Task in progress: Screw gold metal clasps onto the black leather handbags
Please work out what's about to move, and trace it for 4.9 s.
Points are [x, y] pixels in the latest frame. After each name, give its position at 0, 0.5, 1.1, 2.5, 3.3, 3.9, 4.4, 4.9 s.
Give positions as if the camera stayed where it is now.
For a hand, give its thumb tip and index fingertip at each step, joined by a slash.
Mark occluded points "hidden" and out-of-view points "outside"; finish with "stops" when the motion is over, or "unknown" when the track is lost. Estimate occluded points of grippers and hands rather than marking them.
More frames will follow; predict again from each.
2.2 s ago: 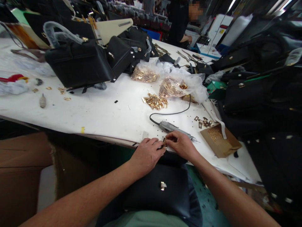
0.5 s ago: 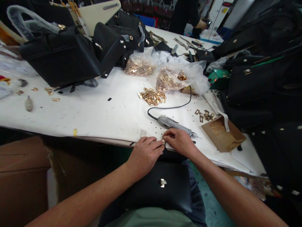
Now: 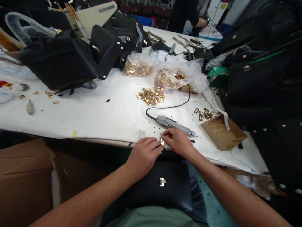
black leather handbag: [159, 183] [159, 182] [159, 177] [166, 165] [169, 163] [158, 184] stops
gray corded electric screwdriver: [174, 125] [174, 125] [174, 125] [221, 96] [208, 91] [189, 125] stops
left hand: [160, 152]/[165, 147] [161, 152]/[164, 148] [161, 152]/[164, 145] [157, 151]/[165, 143] [160, 151]/[166, 144] [167, 155]/[167, 146] [164, 151]/[166, 145] [164, 151]/[166, 145]
right hand: [164, 137]/[162, 138] [164, 138]/[162, 136] [164, 137]/[161, 138] [216, 88]/[213, 95] [203, 81]/[202, 90] [181, 117]/[179, 126] [179, 118]/[179, 125] [179, 118]/[178, 126]

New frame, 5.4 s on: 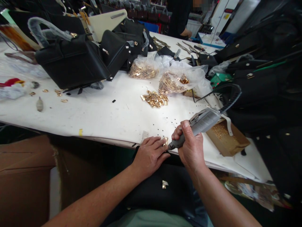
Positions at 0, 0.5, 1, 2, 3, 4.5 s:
black leather handbag: [161, 185] [161, 183] [162, 182] [163, 183] [171, 162] [160, 187]
gray corded electric screwdriver: [194, 129] [194, 121] [193, 122] [180, 121] [211, 96] [193, 128]
left hand: [169, 155]/[170, 148] [168, 154]/[169, 148] [168, 154]/[169, 148] [167, 154]/[168, 148] [164, 149]/[169, 147] [168, 153]/[169, 148]
right hand: [185, 121]/[183, 129] [182, 115]/[182, 120] [181, 117]/[181, 122] [165, 121]/[168, 126] [207, 87]/[204, 94] [184, 120]/[182, 128]

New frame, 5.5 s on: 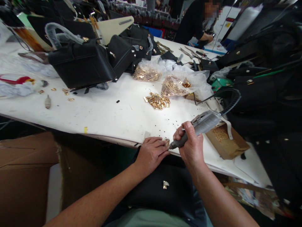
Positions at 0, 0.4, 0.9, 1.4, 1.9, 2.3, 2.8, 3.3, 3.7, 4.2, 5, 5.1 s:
gray corded electric screwdriver: [195, 129] [196, 129] [196, 130] [196, 130] [198, 129] [201, 129] [196, 128] [187, 129] [179, 128] [185, 127] [204, 124] [209, 124]
right hand: [187, 122]/[185, 130] [189, 122]/[185, 129] [188, 123]/[185, 129] [188, 123]/[186, 130] [190, 123]/[187, 129] [193, 122]/[190, 129] [186, 122]/[184, 130] [170, 129]/[172, 132] [163, 134]/[166, 137] [168, 129]/[172, 133] [189, 120]/[189, 122] [192, 120]/[192, 124]

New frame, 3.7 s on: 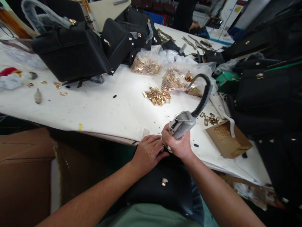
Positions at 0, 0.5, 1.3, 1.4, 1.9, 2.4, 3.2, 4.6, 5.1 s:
gray corded electric screwdriver: [179, 127] [187, 127] [208, 124] [213, 125] [196, 129] [195, 130] [189, 149] [191, 146] [203, 140]
left hand: [169, 154]/[165, 148] [169, 155]/[166, 149] [170, 152]/[167, 148] [170, 152]/[167, 148] [169, 153]/[167, 147] [169, 153]/[167, 147] [165, 154]/[161, 153] [163, 155]/[169, 147] [167, 156]/[168, 146]
right hand: [162, 134]/[166, 137] [168, 129]/[171, 133] [191, 119]/[191, 122] [194, 119]/[194, 123] [176, 126]/[179, 130] [174, 127]/[177, 131] [180, 142]/[179, 149] [205, 135]/[183, 135] [187, 133]/[188, 137]

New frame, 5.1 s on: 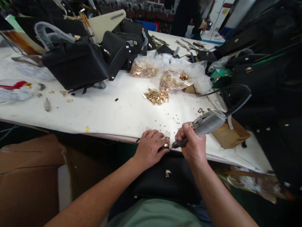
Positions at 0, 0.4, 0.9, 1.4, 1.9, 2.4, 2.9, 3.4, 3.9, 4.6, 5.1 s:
gray corded electric screwdriver: [199, 129] [192, 126] [188, 128] [179, 127] [179, 130] [179, 129] [182, 130] [195, 122] [183, 124] [184, 126] [184, 126]
left hand: [169, 150]/[169, 141] [169, 151]/[169, 142] [168, 151]/[168, 143] [168, 152]/[168, 142] [168, 152]/[167, 144] [168, 152]/[167, 142] [168, 151]/[167, 144] [169, 151]/[169, 141] [168, 149]/[164, 148] [163, 150]/[166, 148] [162, 152]/[166, 150]
right hand: [184, 124]/[186, 129] [173, 124]/[177, 129] [167, 129]/[171, 133] [159, 134]/[165, 134] [161, 137]/[167, 140] [160, 135]/[166, 132] [163, 136]/[166, 135] [180, 122]/[183, 120] [183, 129]/[184, 118] [172, 149]/[169, 146] [170, 150]/[168, 148]

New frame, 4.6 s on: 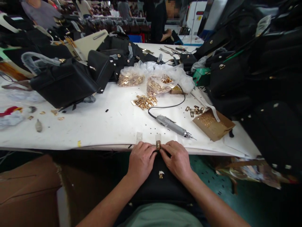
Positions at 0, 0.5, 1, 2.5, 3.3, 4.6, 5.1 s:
black leather handbag: [159, 180] [160, 181] [160, 186] [153, 186] [152, 183] [150, 189] [152, 179]
gold metal clasp: [158, 145] [159, 145] [158, 148] [165, 137] [164, 137] [148, 151] [149, 145]
left hand: [155, 152]/[157, 150] [154, 154]/[157, 152] [154, 157]/[157, 155] [160, 142]/[160, 145] [158, 142]/[160, 146] [145, 158]/[146, 161] [145, 152]/[144, 156]
right hand: [162, 149]/[160, 147] [160, 151]/[160, 149] [161, 153]/[159, 152] [167, 144]/[167, 147] [165, 143]/[163, 144] [160, 152]/[158, 150] [163, 140]/[163, 143]

